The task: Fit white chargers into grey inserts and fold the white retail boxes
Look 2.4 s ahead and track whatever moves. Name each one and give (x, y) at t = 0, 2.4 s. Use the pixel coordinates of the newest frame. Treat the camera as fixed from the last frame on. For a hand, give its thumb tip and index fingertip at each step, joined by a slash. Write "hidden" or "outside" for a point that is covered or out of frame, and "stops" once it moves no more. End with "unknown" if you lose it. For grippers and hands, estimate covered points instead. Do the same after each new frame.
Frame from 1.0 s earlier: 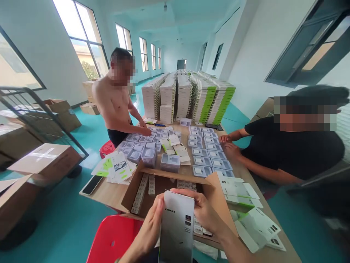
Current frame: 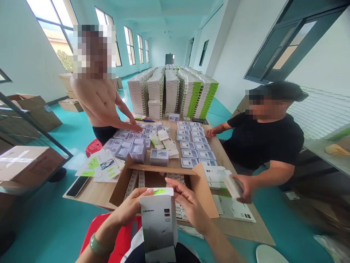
white retail box: (159, 221) (169, 235)
left hand: (154, 188)/(155, 202) (182, 242)/(179, 201)
right hand: (172, 189)/(164, 179) (176, 227)/(175, 223)

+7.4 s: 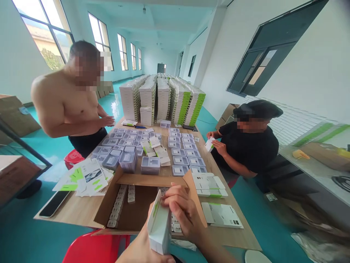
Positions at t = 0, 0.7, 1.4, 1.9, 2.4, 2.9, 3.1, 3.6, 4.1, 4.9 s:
white retail box: (159, 225) (158, 215) (150, 208) (144, 189) (153, 174) (156, 144) (155, 139) (157, 136) stops
left hand: (173, 258)/(169, 205) (151, 198)/(150, 191) (151, 196)/(151, 193) (138, 172)/(143, 180) (146, 157)/(148, 164) (140, 171)/(140, 174) (136, 186)/(136, 190) (144, 218)/(144, 220) (147, 188)/(148, 190) (148, 165)/(147, 160)
right hand: (173, 203)/(161, 207) (162, 196)/(158, 193) (156, 204)/(154, 189) (150, 181)/(150, 176) (161, 174)/(157, 179) (159, 144)/(159, 146) (161, 144)/(161, 144) (176, 212)/(178, 213) unknown

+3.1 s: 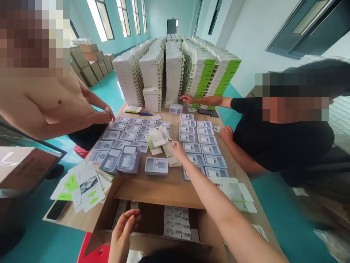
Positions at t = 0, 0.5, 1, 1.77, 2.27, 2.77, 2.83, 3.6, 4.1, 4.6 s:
grey plastic insert: (157, 165) (157, 165) (157, 165) (157, 164) (159, 160) (161, 180) (163, 191) (157, 224) (155, 230) (163, 230)
white charger: hidden hidden hidden (188, 215) (188, 217) (191, 201) (188, 203) (174, 228) (172, 237) (179, 241)
left hand: (132, 212)/(134, 211) (144, 247)/(145, 246) (147, 213)/(149, 209) (152, 167)/(151, 160) (153, 165)/(152, 159) (154, 197)/(150, 175) (155, 207)/(152, 180) (140, 230)/(145, 189) (140, 229)/(146, 189) unknown
right hand: (167, 144)/(168, 143) (185, 236)/(188, 236) unknown

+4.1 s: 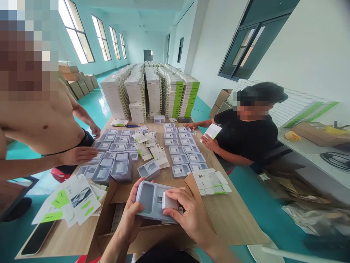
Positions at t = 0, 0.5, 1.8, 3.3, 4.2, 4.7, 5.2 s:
grey plastic insert: (157, 202) (163, 203) (169, 201) (162, 206) (160, 194) (154, 195) (154, 191)
white charger: (170, 202) (175, 206) (185, 204) (177, 209) (172, 203) (167, 199) (168, 198)
right hand: (165, 208)/(165, 194) (165, 214)/(168, 200) (186, 204)/(185, 196) (180, 200)/(180, 195) (176, 214)/(171, 204) (173, 215)/(165, 209) (172, 206)/(170, 211)

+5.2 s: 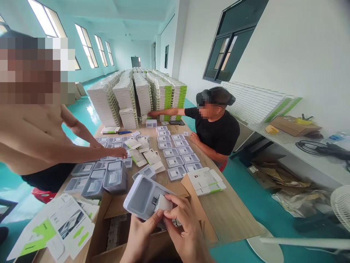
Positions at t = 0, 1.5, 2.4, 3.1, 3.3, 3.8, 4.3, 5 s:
grey plastic insert: (149, 199) (157, 199) (158, 200) (159, 203) (158, 203) (158, 209) (166, 214) (162, 219)
white charger: (164, 205) (167, 208) (169, 213) (166, 215) (164, 215) (167, 213) (174, 218) (170, 220)
left hand: (162, 206)/(159, 198) (161, 213)/(163, 206) (166, 212)/(163, 204) (165, 212)/(163, 205) (167, 215)/(162, 206) (145, 198)/(160, 199) (155, 202)/(162, 196) (155, 207)/(156, 218)

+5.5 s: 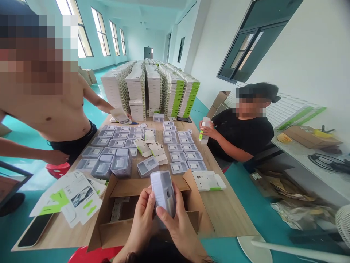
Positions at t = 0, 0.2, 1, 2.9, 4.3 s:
grey plastic insert: (164, 196) (162, 200) (162, 211) (194, 228) (197, 240)
white charger: (171, 205) (168, 208) (167, 223) (207, 242) (205, 258)
left hand: (154, 192)/(155, 195) (153, 195)/(157, 192) (153, 202)/(153, 202) (192, 236)/(187, 247) (184, 228)/(180, 237)
right hand: (162, 204)/(169, 183) (159, 206)/(163, 188) (158, 218)/(165, 200) (194, 249)/(191, 224) (202, 207)/(191, 202)

